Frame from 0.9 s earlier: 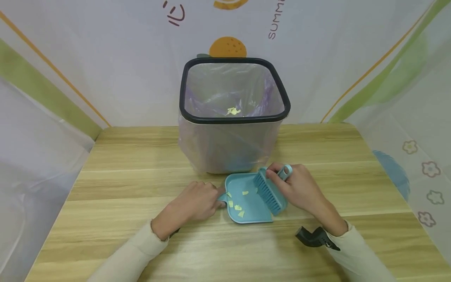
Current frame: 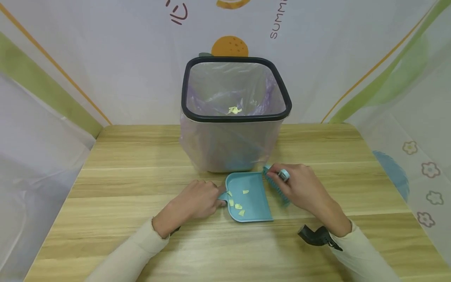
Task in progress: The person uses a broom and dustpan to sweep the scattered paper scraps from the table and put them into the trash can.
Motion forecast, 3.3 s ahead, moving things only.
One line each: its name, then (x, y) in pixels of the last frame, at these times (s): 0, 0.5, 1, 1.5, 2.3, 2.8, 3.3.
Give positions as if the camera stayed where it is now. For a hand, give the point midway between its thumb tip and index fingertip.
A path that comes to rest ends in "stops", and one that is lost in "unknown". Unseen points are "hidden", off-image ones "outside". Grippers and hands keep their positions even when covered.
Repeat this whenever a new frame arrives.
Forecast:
light blue dustpan: (247, 197) (247, 198) (248, 198) (252, 200) (270, 191) (277, 148) (250, 94)
light blue hand brush: (278, 184) (272, 188) (292, 183) (293, 184) (300, 180) (292, 191) (293, 186)
yellow paper scraps: (237, 205) (237, 205) (237, 205) (240, 210) (249, 204) (253, 166) (233, 109)
left hand: (219, 198) (219, 199) (221, 200) (224, 202) (228, 191) (225, 150) (203, 101)
right hand: (263, 179) (265, 180) (283, 167) (287, 165) (287, 168) (287, 166) (283, 169)

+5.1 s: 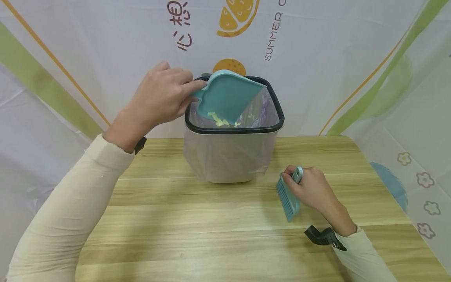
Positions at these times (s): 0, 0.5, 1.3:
light blue dustpan: (225, 98) (225, 91) (234, 104)
left hand: (197, 93) (194, 91) (190, 113)

